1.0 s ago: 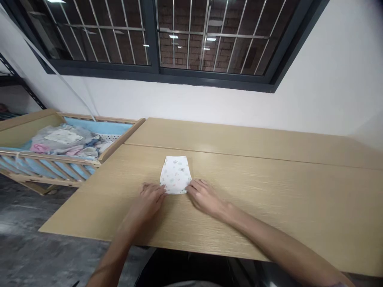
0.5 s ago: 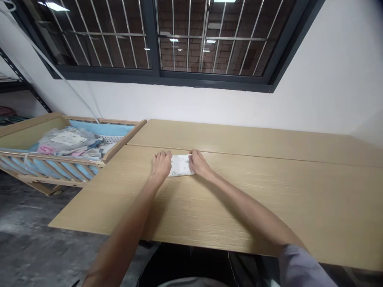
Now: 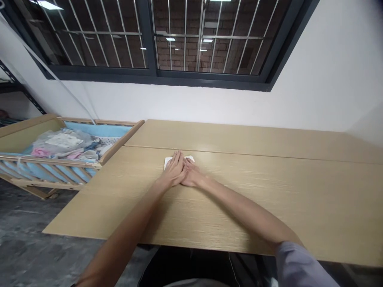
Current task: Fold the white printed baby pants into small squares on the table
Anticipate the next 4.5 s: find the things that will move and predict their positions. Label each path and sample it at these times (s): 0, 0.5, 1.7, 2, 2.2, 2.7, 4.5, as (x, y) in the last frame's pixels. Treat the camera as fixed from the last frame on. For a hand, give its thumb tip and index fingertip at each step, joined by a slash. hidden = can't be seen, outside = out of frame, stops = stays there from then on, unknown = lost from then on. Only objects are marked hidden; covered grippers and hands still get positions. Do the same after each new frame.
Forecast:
white printed baby pants: (180, 164) (181, 167) (185, 179) (184, 179) (183, 176) (183, 176) (143, 251)
left hand: (187, 165)/(182, 154) (179, 169)/(172, 159) (178, 180)/(173, 182) (187, 193)/(180, 183) (196, 209)/(188, 194) (193, 207)/(186, 192) (136, 259)/(136, 250)
right hand: (177, 175)/(173, 158) (182, 175)/(187, 159) (181, 168)/(182, 161) (179, 174)/(173, 162) (179, 197)/(166, 186) (183, 172)/(175, 164) (145, 240)/(146, 240)

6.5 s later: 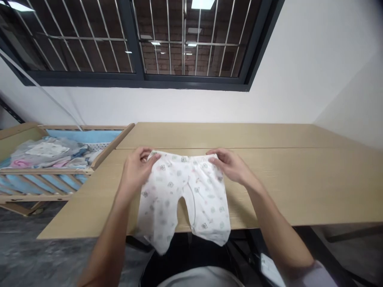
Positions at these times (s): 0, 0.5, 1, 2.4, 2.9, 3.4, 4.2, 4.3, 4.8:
white printed baby pants: (183, 190) (182, 178) (181, 174) (170, 177) (159, 187) (155, 179) (155, 179) (155, 179) (161, 179)
left hand: (159, 154)/(154, 153) (166, 147)/(163, 146) (168, 150)/(164, 148) (172, 199)/(166, 216) (141, 214)/(135, 233) (163, 238)/(158, 212) (161, 238)/(163, 215) (160, 237)/(162, 215) (147, 237)/(154, 223)
right hand: (209, 160)/(207, 158) (198, 150)/(196, 147) (197, 152)/(195, 149) (183, 145)/(183, 141) (163, 150)/(164, 145) (146, 207)/(133, 191) (166, 160)/(162, 153) (165, 160)/(161, 152) (170, 239)/(163, 226)

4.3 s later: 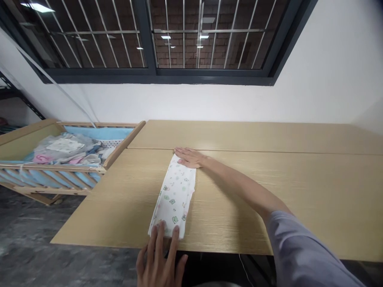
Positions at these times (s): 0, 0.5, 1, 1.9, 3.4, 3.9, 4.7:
white printed baby pants: (175, 195) (180, 192) (193, 199) (185, 175) (184, 177) (184, 174) (187, 171)
left hand: (176, 253)/(178, 229) (161, 253)/(169, 238) (167, 237)/(180, 229) unknown
right hand: (178, 162)/(174, 152) (188, 261)/(179, 242) (207, 235)/(198, 230) (192, 157)/(188, 159) (183, 172)/(177, 162) (199, 192)/(196, 190) (196, 160)/(195, 160)

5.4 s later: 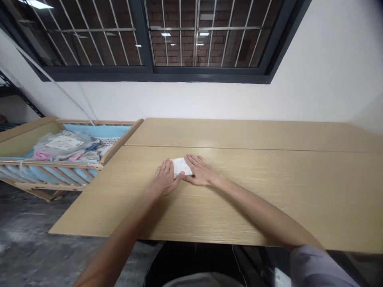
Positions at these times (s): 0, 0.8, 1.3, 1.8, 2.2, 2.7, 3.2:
white printed baby pants: (181, 167) (183, 164) (185, 177) (180, 175) (180, 175) (182, 186) (199, 243)
left hand: (183, 173)/(171, 162) (175, 170)/(176, 166) (177, 178)/(173, 182) (195, 207)/(186, 193) (193, 206)/(184, 191) (177, 178)/(170, 182) (185, 193)/(179, 181)
right hand: (182, 177)/(185, 158) (190, 170)/(185, 163) (182, 166)/(181, 156) (177, 195)/(165, 183) (180, 180)/(169, 171) (180, 170)/(174, 161) (255, 246)/(245, 229)

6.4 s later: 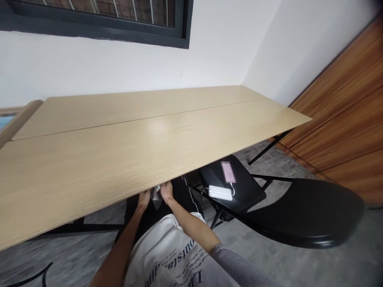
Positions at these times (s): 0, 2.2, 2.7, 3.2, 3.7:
white printed baby pants: (157, 192) (132, 156) (132, 156) (127, 155) (113, 158)
right hand: (161, 181)/(160, 179) (145, 119)/(142, 120) (145, 125)/(143, 123) (144, 125)/(146, 124) (126, 117)/(126, 116)

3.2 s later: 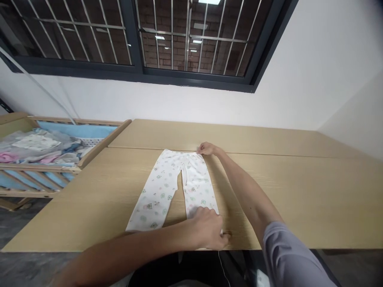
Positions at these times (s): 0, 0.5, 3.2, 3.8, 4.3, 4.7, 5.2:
white printed baby pants: (178, 183) (168, 187) (169, 199) (171, 176) stops
left hand: (234, 239)/(217, 239) (177, 212)/(170, 230) (146, 234)/(156, 230) (163, 157)/(165, 157) (175, 210)/(167, 195) (171, 208)/(167, 197) (163, 203)/(165, 198)
right hand: (198, 155)/(200, 154) (186, 145)/(186, 144) (184, 243)/(173, 235) (178, 158)/(176, 158) (158, 191)/(147, 179) (163, 178)/(156, 169) (167, 169)/(163, 158)

